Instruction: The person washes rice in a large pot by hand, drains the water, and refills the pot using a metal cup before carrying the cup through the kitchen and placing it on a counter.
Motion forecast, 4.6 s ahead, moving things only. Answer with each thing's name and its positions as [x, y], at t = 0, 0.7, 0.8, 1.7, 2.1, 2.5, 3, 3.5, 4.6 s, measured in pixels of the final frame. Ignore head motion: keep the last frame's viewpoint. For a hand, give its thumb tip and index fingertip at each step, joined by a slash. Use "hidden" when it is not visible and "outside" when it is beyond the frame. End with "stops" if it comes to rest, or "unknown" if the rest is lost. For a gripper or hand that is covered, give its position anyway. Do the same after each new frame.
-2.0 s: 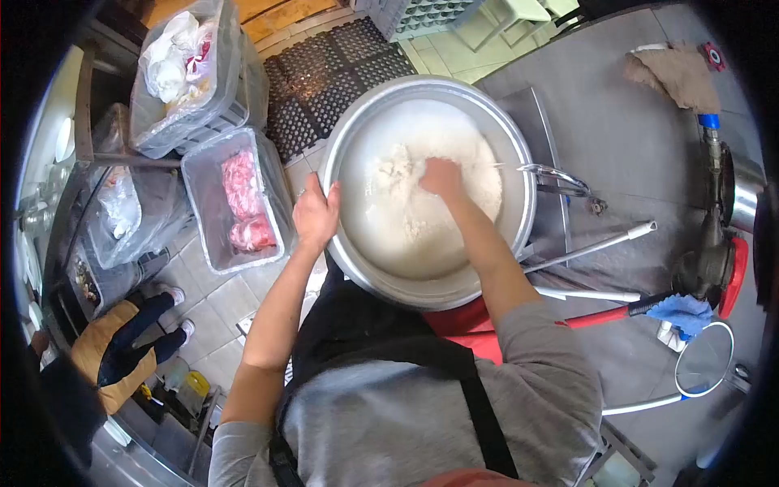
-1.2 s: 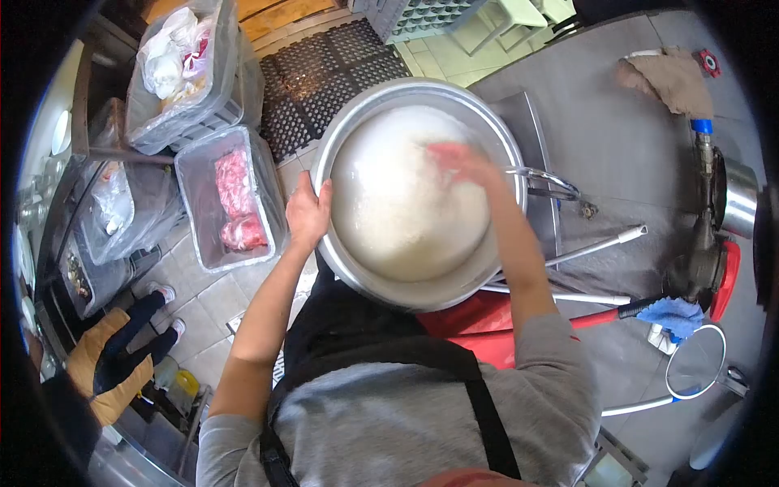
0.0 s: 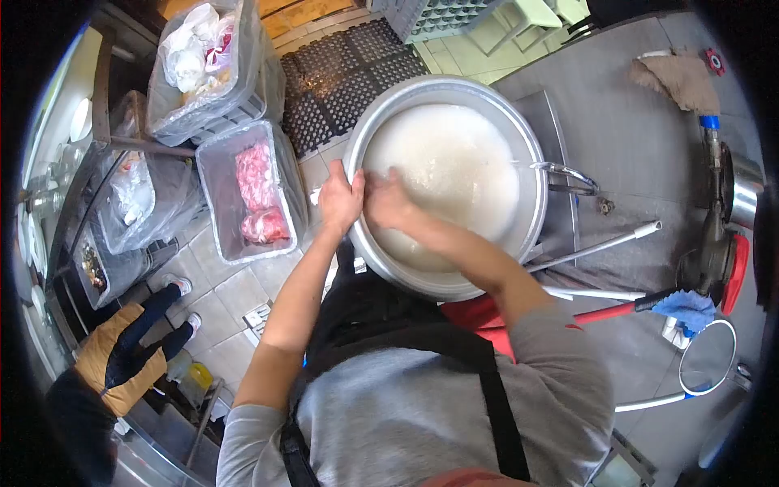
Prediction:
large metal pot of rice: [444, 187] [443, 184] [442, 184] [451, 186] [453, 184] [456, 187] [454, 196] [458, 200] [452, 211]
left hand: [359, 173]/[341, 169] [358, 171]/[342, 170] [359, 171]/[345, 170] [362, 171]/[346, 168] [360, 171]/[347, 168] [362, 173]/[351, 171] [362, 188]/[363, 176] [360, 192]/[360, 177] [379, 195]/[372, 178]
right hand: [370, 209]/[368, 193] [439, 169]/[431, 155] [477, 175]/[478, 167] [433, 210]/[435, 199] [468, 201]/[457, 189] [503, 144]/[501, 142] [559, 171]/[566, 173] [526, 236]/[549, 231] [503, 247]/[509, 243]

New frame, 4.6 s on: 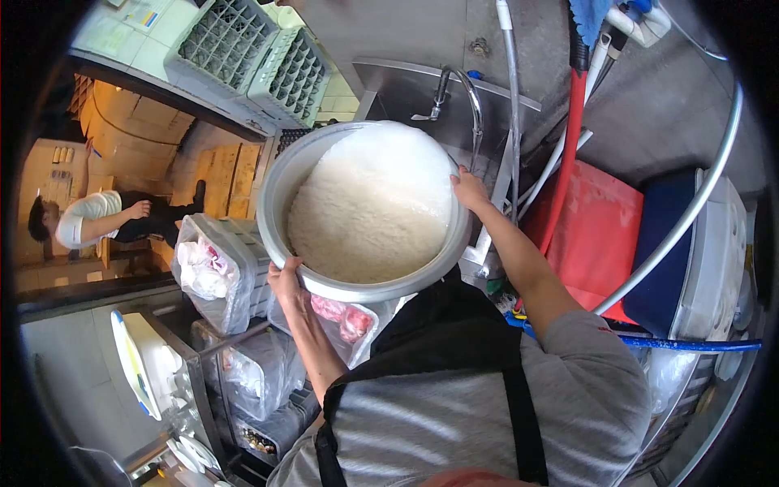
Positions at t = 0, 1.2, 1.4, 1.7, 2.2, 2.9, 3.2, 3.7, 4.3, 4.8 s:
large metal pot of rice: [364, 211] [378, 209] [378, 210] [378, 210] [374, 215] [367, 202] [360, 194] [370, 188] stops
curved chrome faucet spout: [475, 103] [475, 103] [475, 103] [475, 103] [475, 103] [475, 103] [475, 103] [419, 99] [414, 94] [414, 94]
left hand: [296, 258]/[288, 253] [311, 247]/[303, 242] [312, 246]/[304, 242] [311, 249]/[304, 244] [307, 268]/[299, 260] [302, 259]/[299, 252] [297, 252]/[295, 247] [314, 250]/[298, 248] [304, 244]/[297, 248] [307, 245]/[298, 246]
right hand: [454, 177]/[462, 167] [461, 173]/[467, 167] [460, 173]/[467, 167] [461, 172]/[469, 166] [464, 183]/[469, 176] [456, 188]/[471, 173] [485, 155]/[490, 148] [414, 134]/[414, 126] [382, 137]/[380, 125] [394, 168]/[401, 160]

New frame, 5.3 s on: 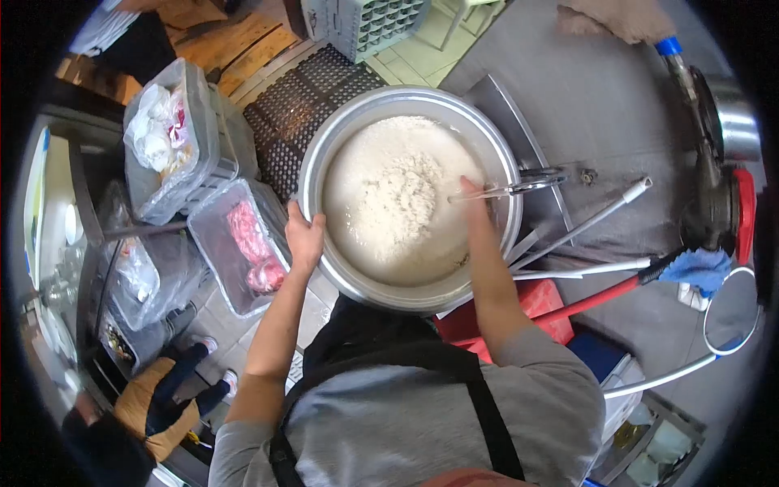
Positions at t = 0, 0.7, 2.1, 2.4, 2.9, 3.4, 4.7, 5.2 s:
left hand: [318, 216]/[303, 207] [316, 216]/[303, 209] [396, 151]/[380, 119] [417, 219]/[419, 190] [391, 150]/[383, 130] [423, 220]/[422, 209] [383, 199]/[369, 180] [383, 194]/[371, 173]
right hand: [457, 178]/[459, 174] [436, 187]/[426, 175] [457, 211]/[466, 197] [447, 172]/[440, 168] [437, 189]/[433, 182] [468, 172]/[467, 157] [433, 232]/[436, 224] [475, 204]/[463, 206]

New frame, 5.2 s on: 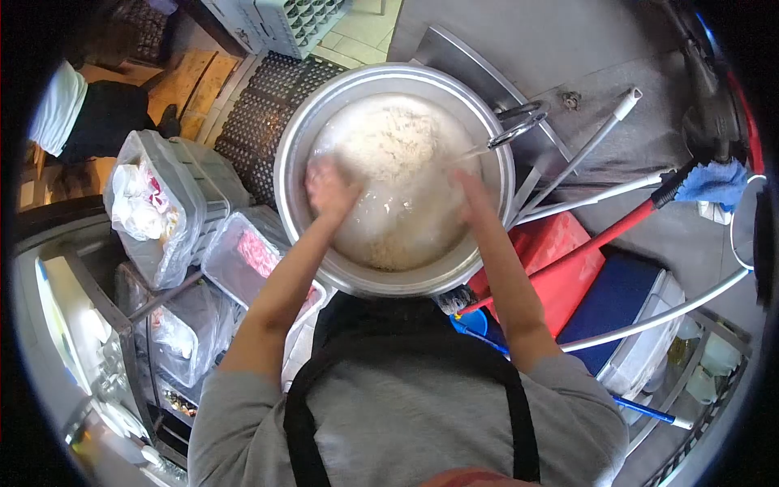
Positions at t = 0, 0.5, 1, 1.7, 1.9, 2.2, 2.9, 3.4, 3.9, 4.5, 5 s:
left hand: [365, 187]/[347, 169] [392, 198]/[388, 192] [379, 163]/[354, 126] [390, 136]/[375, 108] [408, 194]/[402, 162] [392, 165]/[395, 155] [418, 141]/[412, 128] [355, 179]/[344, 150] [410, 153]/[395, 156] [487, 165]/[480, 171] [478, 138]/[473, 139]
right hand: [459, 169]/[448, 173] [398, 205]/[392, 196] [440, 169]/[433, 166] [414, 199]/[413, 179] [445, 147]/[442, 145] [421, 151]/[412, 141] [415, 176]/[418, 167] [422, 184]/[421, 174] [403, 193]/[416, 169] [429, 199]/[417, 179] [428, 174]/[433, 146]

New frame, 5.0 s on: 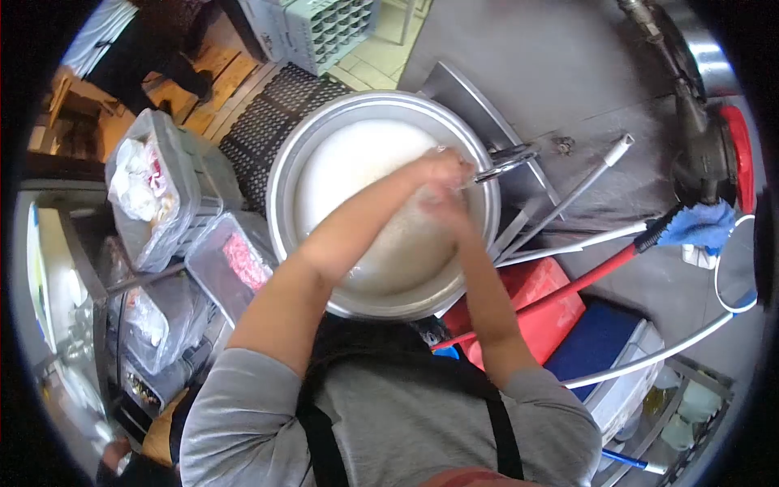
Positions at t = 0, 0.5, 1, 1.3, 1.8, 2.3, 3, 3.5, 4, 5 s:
left hand: [467, 172]/[463, 173] [281, 181]/[267, 178] [282, 185]/[273, 189] [280, 198]/[271, 204] [280, 210]/[272, 214] [281, 210]/[274, 219] [280, 210]/[271, 217] [281, 211]/[270, 212] [284, 213]/[269, 200] [280, 213]/[269, 203]
right hand: [416, 202]/[424, 176] [415, 196]/[407, 178] [359, 214]/[358, 178] [343, 251]/[345, 232] [413, 189]/[414, 181] [396, 214]/[380, 222] [392, 150]/[390, 145] [319, 219]/[318, 202] [380, 181]/[387, 167] [391, 201]/[377, 199]

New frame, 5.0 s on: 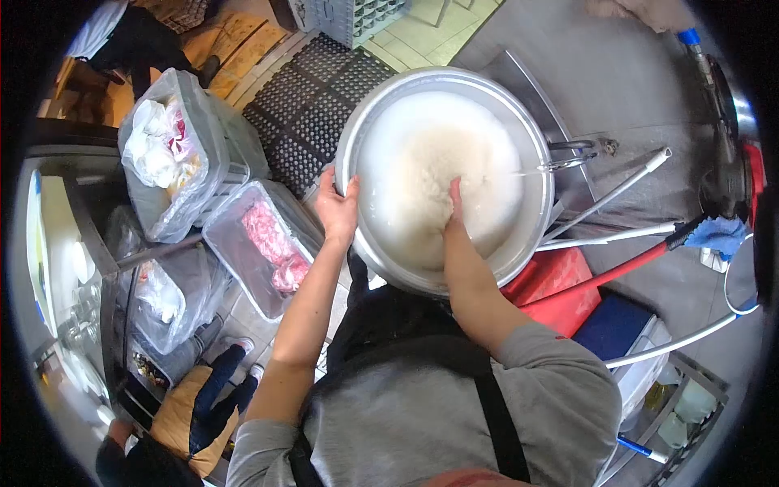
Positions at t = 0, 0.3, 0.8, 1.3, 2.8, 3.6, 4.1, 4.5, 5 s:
left hand: [354, 178]/[339, 167] [355, 178]/[340, 167] [351, 178]/[341, 180] [353, 177]/[343, 182] [353, 179]/[341, 188] [354, 178]/[341, 188] [355, 176]/[342, 181] stops
right hand: [459, 179]/[440, 175] [410, 180]/[416, 151] [472, 157]/[480, 158] [442, 181]/[424, 188] [445, 175]/[429, 172] [502, 157]/[487, 154] [401, 126]/[396, 122] [384, 222]/[383, 206] [455, 140]/[457, 140]

